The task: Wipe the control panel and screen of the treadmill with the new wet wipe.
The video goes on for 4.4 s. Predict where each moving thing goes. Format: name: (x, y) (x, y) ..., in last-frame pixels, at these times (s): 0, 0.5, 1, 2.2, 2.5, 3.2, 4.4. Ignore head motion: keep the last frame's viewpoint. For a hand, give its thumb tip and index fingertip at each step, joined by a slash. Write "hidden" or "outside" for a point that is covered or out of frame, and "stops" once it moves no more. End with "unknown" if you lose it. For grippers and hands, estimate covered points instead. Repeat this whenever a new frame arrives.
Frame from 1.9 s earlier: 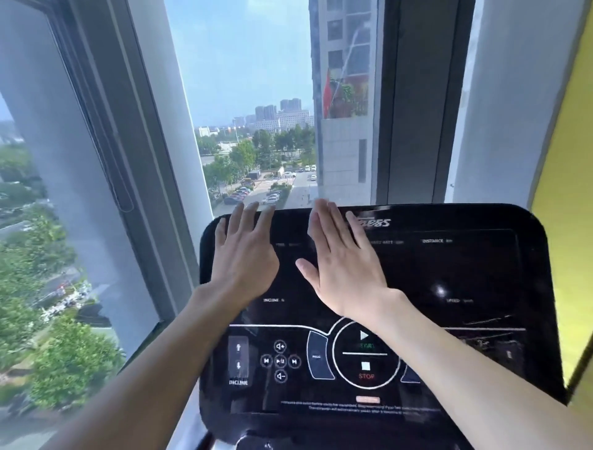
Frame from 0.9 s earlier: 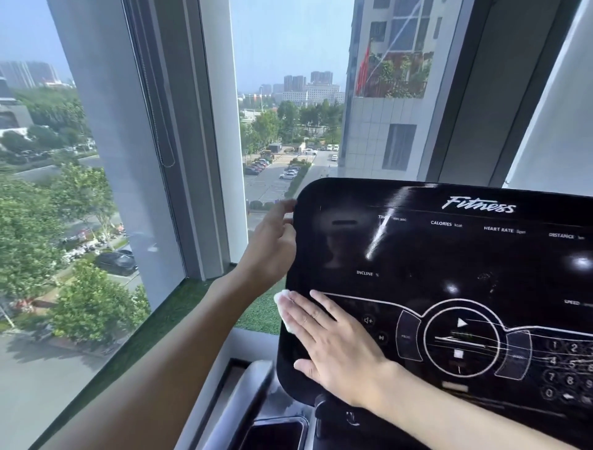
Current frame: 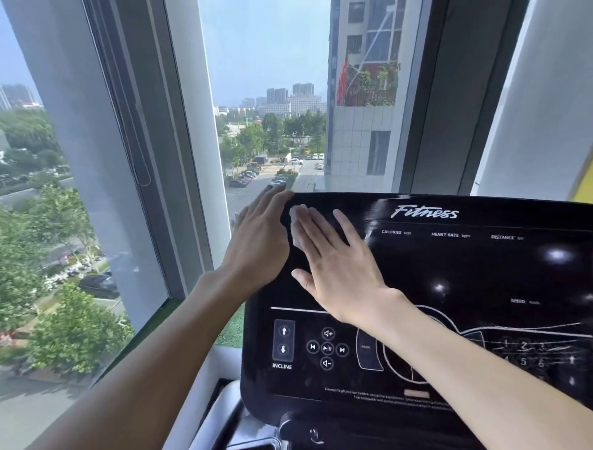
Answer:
crumpled white wet wipe: (295, 218) (492, 224) outside (456, 249) (423, 243) (465, 240) outside
left hand: (271, 223)/(289, 185) (416, 212)/(448, 175) (472, 225)/(481, 191) (286, 234)/(319, 195) (327, 230)/(351, 190) (292, 238)/(323, 200) (319, 243)/(347, 203)
right hand: (292, 263)/(301, 209) (471, 264)/(494, 219) (574, 310)/outside (275, 303)/(290, 256) (402, 291)/(425, 248) (414, 277)/(457, 244) (531, 305)/(577, 290)

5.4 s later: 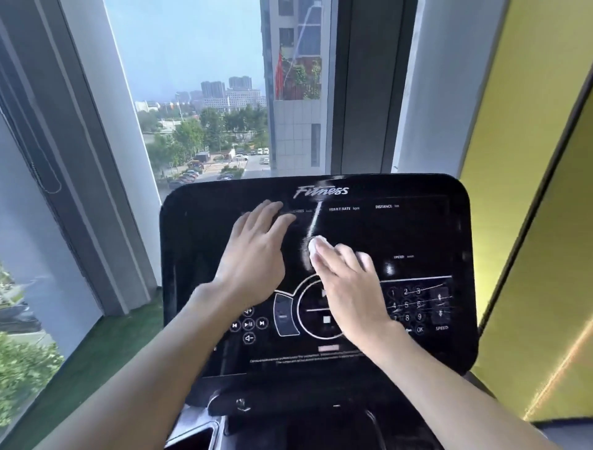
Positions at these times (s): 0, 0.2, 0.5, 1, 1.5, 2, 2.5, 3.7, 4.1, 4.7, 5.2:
crumpled white wet wipe: (317, 245) (400, 244) (476, 262) (462, 330) (459, 340) (451, 355) (471, 366) (439, 378) (433, 392) (435, 375) (416, 404)
left hand: (267, 248)/(289, 211) (344, 252)/(371, 217) (437, 268)/(464, 237) (456, 296)/(472, 264) (460, 301)/(472, 271) (450, 346)/(462, 324) (395, 394)/(410, 379) (364, 426)/(384, 415) (363, 423)/(384, 418) (365, 426)/(387, 422) (360, 421)/(385, 419)
right hand: (328, 292)/(318, 254) (413, 263)/(398, 256) (489, 275)/(475, 260) (479, 348)/(469, 339) (475, 358)/(467, 347) (467, 379)/(458, 376) (484, 380)/(473, 376) (445, 391)/(435, 375) (437, 402)/(432, 390) (441, 383)/(432, 370) (428, 408)/(423, 408)

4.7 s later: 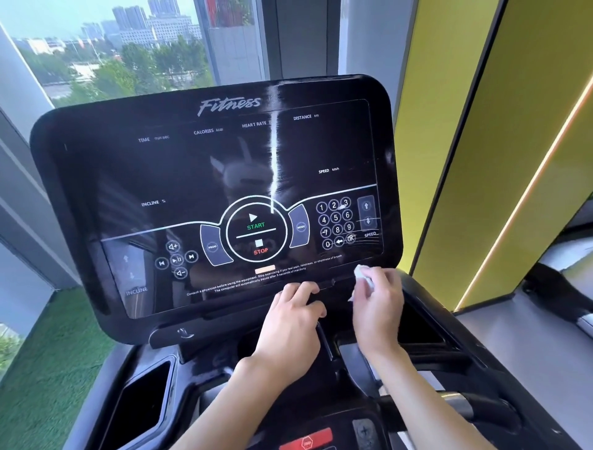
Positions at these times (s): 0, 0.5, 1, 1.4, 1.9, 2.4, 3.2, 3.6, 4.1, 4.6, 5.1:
crumpled white wet wipe: (360, 276) (345, 303) (335, 298) (292, 305) (293, 308) (270, 312) (226, 321) (208, 327) (209, 327) (165, 335) (174, 336)
left hand: (298, 327)/(319, 321) (293, 325)/(318, 319) (262, 327)/(285, 299) (250, 327)/(275, 299) (229, 336)/(253, 306) (217, 344)/(234, 312) (158, 381)/(176, 323) (152, 378)/(164, 325) (139, 381)/(158, 325) (123, 384)/(142, 327) (119, 389)/(139, 331)
right hand: (365, 281)/(357, 272) (356, 304)/(350, 304) (342, 298)/(334, 296) (300, 304)/(296, 307) (298, 305)/(297, 310) (274, 306)/(272, 310) (234, 316)/(231, 326) (213, 326)/(213, 330) (214, 327)/(211, 332) (172, 334)/(174, 338) (179, 337)/(180, 342)

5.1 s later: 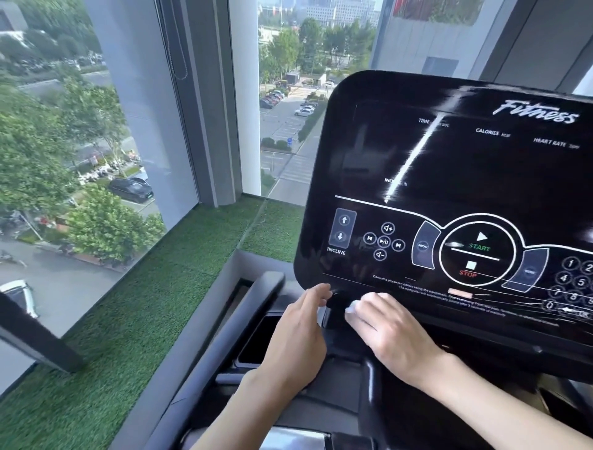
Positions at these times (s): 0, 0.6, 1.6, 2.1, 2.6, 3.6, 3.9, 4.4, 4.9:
crumpled white wet wipe: (352, 307) (335, 299) (364, 304) (351, 310) (324, 292) (299, 244) (302, 240) (308, 199) hidden
left hand: (302, 326)/(326, 286) (322, 313)/(325, 307) (355, 310)/(361, 311) (347, 322)/(351, 323) (321, 302)/(325, 303) (275, 267)/(282, 242) (279, 278)/(293, 253) (275, 282)/(293, 256) (272, 285)/(291, 259)
right hand: (358, 311)/(354, 315) (346, 305)/(335, 302) (408, 337)/(388, 288) (394, 328)/(374, 286) (393, 329)/(372, 292) (315, 250)/(306, 252) (321, 248)/(312, 251) (330, 208)/(318, 210) (321, 282)/(314, 295)

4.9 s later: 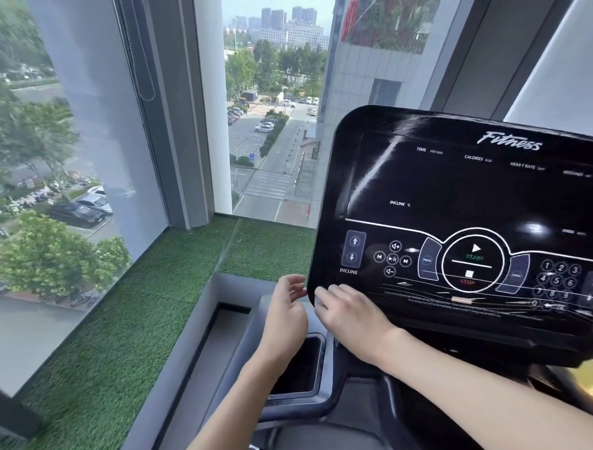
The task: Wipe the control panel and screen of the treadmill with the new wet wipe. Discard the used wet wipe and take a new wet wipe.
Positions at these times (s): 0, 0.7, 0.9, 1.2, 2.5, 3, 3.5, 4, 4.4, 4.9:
crumpled white wet wipe: hidden hidden hidden (431, 315) outside hidden hidden hidden hidden hidden
left hand: (290, 311)/(305, 282) (308, 314)/(317, 296) (332, 295)/(341, 289) (458, 321)/(450, 328) outside unknown
right hand: (339, 303)/(332, 316) (331, 322)/(315, 318) (343, 308)/(332, 310) (453, 334)/(444, 318) outside unknown

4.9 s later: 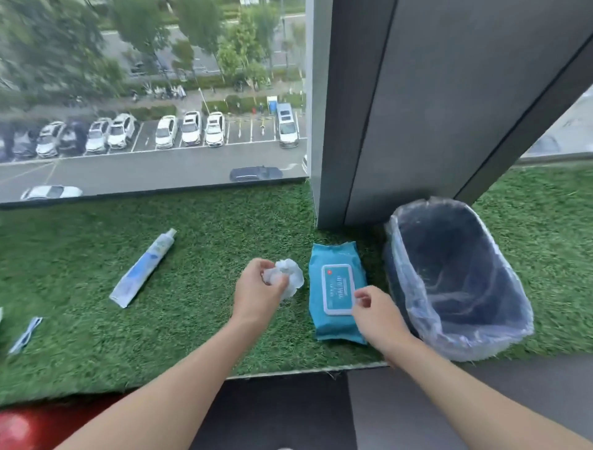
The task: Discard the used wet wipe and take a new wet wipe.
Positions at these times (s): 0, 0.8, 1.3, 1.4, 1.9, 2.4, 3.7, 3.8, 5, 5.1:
unfolded white wet wipe: hidden hidden hidden hidden hidden (340, 295) (351, 275) (355, 281) (377, 336) (361, 330)
left hand: (287, 272)/(275, 263) (312, 296)/(307, 273) (313, 302)/(326, 274) (316, 302)/(327, 272) (316, 305)/(330, 277) (335, 305)/(336, 307) (324, 302)/(330, 315) (322, 301)/(327, 314) (307, 302)/(327, 268) (308, 299)/(328, 267)
right hand: (357, 303)/(353, 290) (355, 290)/(339, 279) (345, 292)/(343, 283) (339, 300)/(343, 286) (333, 295)/(331, 299) (339, 281)/(340, 288) (369, 232)/(361, 237) (380, 232)/(371, 234) (357, 297)/(335, 290) (348, 292)/(332, 278)

